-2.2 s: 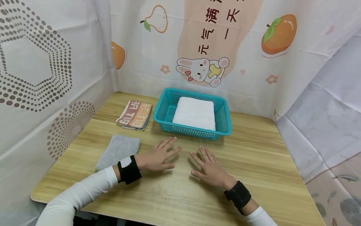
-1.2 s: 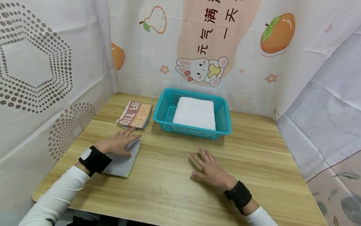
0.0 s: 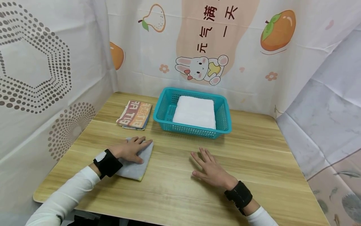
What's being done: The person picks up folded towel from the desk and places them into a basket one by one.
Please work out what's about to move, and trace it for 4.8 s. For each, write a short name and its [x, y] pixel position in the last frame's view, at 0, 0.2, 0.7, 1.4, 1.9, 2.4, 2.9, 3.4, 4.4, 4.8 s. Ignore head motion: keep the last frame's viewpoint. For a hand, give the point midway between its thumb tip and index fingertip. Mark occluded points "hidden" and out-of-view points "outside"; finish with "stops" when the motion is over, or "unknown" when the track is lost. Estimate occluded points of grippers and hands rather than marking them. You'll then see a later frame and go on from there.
folded gray towel: [134, 159] [136, 160] hidden hidden [155, 163] [159, 164] [165, 166] [170, 167] [177, 170] [178, 170]

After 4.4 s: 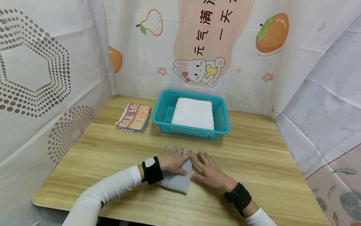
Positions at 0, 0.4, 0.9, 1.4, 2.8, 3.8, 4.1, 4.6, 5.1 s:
folded gray towel: [175, 170] [177, 171] [177, 172] [177, 172] [182, 175] [182, 173] stops
left hand: [193, 164] [195, 164] [194, 164] [180, 158] [180, 166] [180, 164] [182, 163] [186, 170] [186, 171]

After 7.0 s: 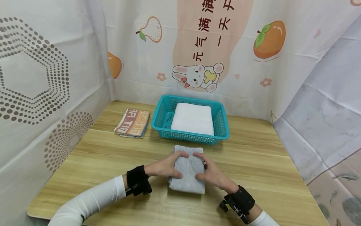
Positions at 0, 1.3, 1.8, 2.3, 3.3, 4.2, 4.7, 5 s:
folded gray towel: [188, 169] [195, 137] [196, 121] [197, 115] [195, 118] stops
left hand: [189, 168] [195, 134] [194, 118] [195, 110] [191, 116] stops
right hand: [197, 166] [206, 134] [206, 120] [206, 114] [205, 120] unknown

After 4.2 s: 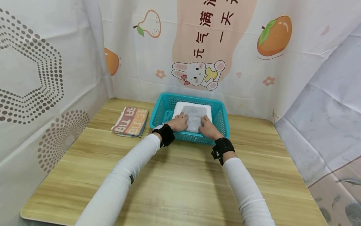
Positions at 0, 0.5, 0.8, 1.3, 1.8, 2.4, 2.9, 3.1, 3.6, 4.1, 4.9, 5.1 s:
left hand: [191, 119] [191, 118] [191, 118] [192, 118] [194, 120] [195, 124] [197, 131] [195, 135] [190, 144] [189, 151] [168, 145] [163, 143]

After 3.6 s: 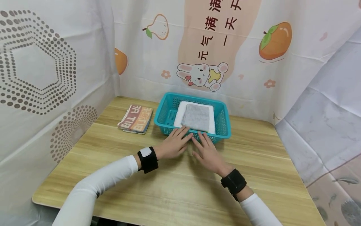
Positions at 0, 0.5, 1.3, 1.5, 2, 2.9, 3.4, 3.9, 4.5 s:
left hand: [192, 141] [191, 148] [171, 142] [167, 140] [161, 135] [148, 125] [146, 126] [146, 127] [145, 129]
right hand: [196, 145] [196, 165] [196, 169] stops

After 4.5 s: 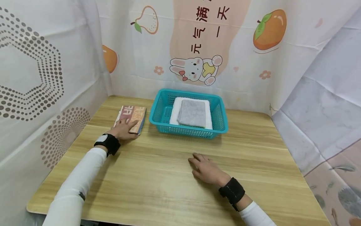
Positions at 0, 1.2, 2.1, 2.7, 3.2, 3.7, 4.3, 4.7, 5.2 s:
folded orange and pink lettered towel: [130, 121] [127, 129] [127, 137] [129, 143] [131, 145] [134, 149] [137, 151] [139, 152] [144, 154]
left hand: [140, 128] [138, 138] [138, 147] [140, 154] [142, 157] [145, 161] [147, 164] [150, 165] [155, 167]

